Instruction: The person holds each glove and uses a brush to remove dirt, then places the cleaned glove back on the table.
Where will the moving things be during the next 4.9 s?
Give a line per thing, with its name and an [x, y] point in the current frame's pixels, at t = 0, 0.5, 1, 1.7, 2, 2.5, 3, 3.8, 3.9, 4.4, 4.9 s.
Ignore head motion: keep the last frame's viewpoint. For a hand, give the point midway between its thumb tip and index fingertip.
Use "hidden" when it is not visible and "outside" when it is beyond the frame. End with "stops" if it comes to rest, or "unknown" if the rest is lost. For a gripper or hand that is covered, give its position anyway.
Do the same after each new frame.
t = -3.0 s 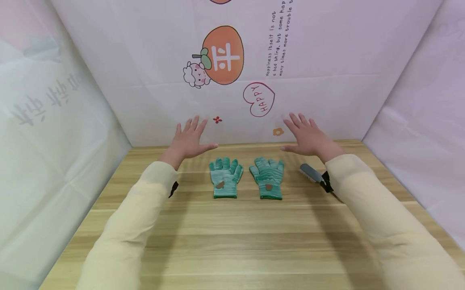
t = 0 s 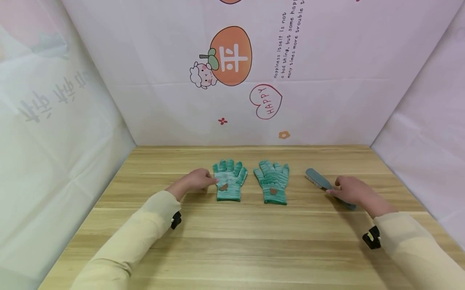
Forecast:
gray-blue scrub brush: [330, 188] [330, 188] [330, 188] [330, 188] [330, 188] [332, 188] [332, 186] [327, 184] [326, 183] [318, 179] [301, 177]
left hand: [218, 184] [220, 182] [223, 183] [223, 183] [221, 183] [219, 179] [220, 178] stops
right hand: [337, 189] [337, 192] [336, 193] [335, 194] [335, 194] [335, 193] [336, 191] [330, 189] [328, 189] [321, 186] [306, 183]

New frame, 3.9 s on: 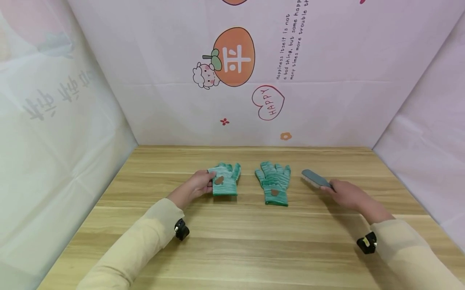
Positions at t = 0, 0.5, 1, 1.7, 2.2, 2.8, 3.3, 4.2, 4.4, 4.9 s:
green knit glove: [225, 177] [224, 177] [228, 179] [236, 183] [239, 189] [238, 189] [236, 186] [238, 191] [235, 191] [233, 191]
gray-blue scrub brush: [328, 185] [320, 181] [303, 179] [272, 185] [258, 187] [257, 189] [264, 192] [258, 186] [260, 188] [266, 191]
left hand: [222, 173] [221, 174] [224, 175] [231, 176] [233, 177] [231, 177] [228, 177] [232, 179] [230, 180] [227, 180]
right hand: [329, 191] [322, 187] [307, 185] [275, 192] [261, 194] [261, 195] [267, 199] [261, 192] [263, 194] [271, 199]

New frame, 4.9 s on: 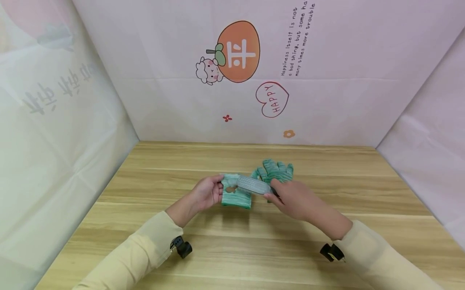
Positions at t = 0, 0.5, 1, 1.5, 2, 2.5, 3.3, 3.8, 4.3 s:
gray-blue scrub brush: [270, 190] [267, 186] [262, 189] [271, 191] [267, 187] [254, 189] [267, 191] [263, 187] [257, 190]
right hand: [275, 198] [272, 194] [267, 196] [276, 200] [271, 195] [258, 195] [271, 199] [268, 196] [262, 197]

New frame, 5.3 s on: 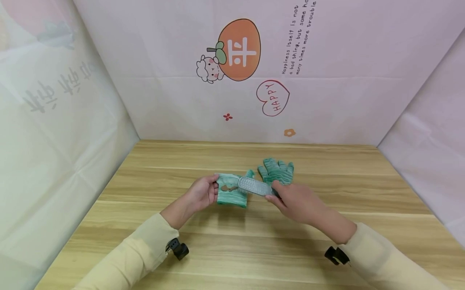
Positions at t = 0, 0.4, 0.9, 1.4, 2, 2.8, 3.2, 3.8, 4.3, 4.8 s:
green knit glove: [232, 187] [237, 191] [233, 188] [232, 186] [236, 190] [231, 188] [230, 187] [232, 188] [238, 194] [239, 195]
gray-blue scrub brush: [272, 191] [261, 185] [264, 191] [271, 194] [267, 189] [274, 194] [277, 195] [273, 192] [262, 192] [258, 193]
left hand: [225, 177] [230, 179] [226, 178] [224, 177] [229, 178] [223, 177] [220, 177] [224, 177] [233, 181] [234, 181]
right hand: [276, 199] [266, 192] [270, 198] [277, 202] [273, 198] [279, 202] [279, 199] [279, 200] [267, 199] [263, 200]

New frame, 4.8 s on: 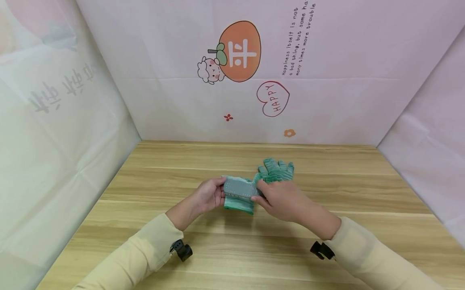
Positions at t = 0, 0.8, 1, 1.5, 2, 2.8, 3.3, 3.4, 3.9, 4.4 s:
gray-blue scrub brush: [258, 193] [267, 190] [264, 190] [260, 193] [268, 192] [259, 191] [263, 192] [264, 192] [268, 189] [265, 185]
right hand: [263, 199] [272, 198] [268, 197] [265, 199] [273, 200] [264, 198] [267, 199] [267, 198] [273, 196] [271, 194]

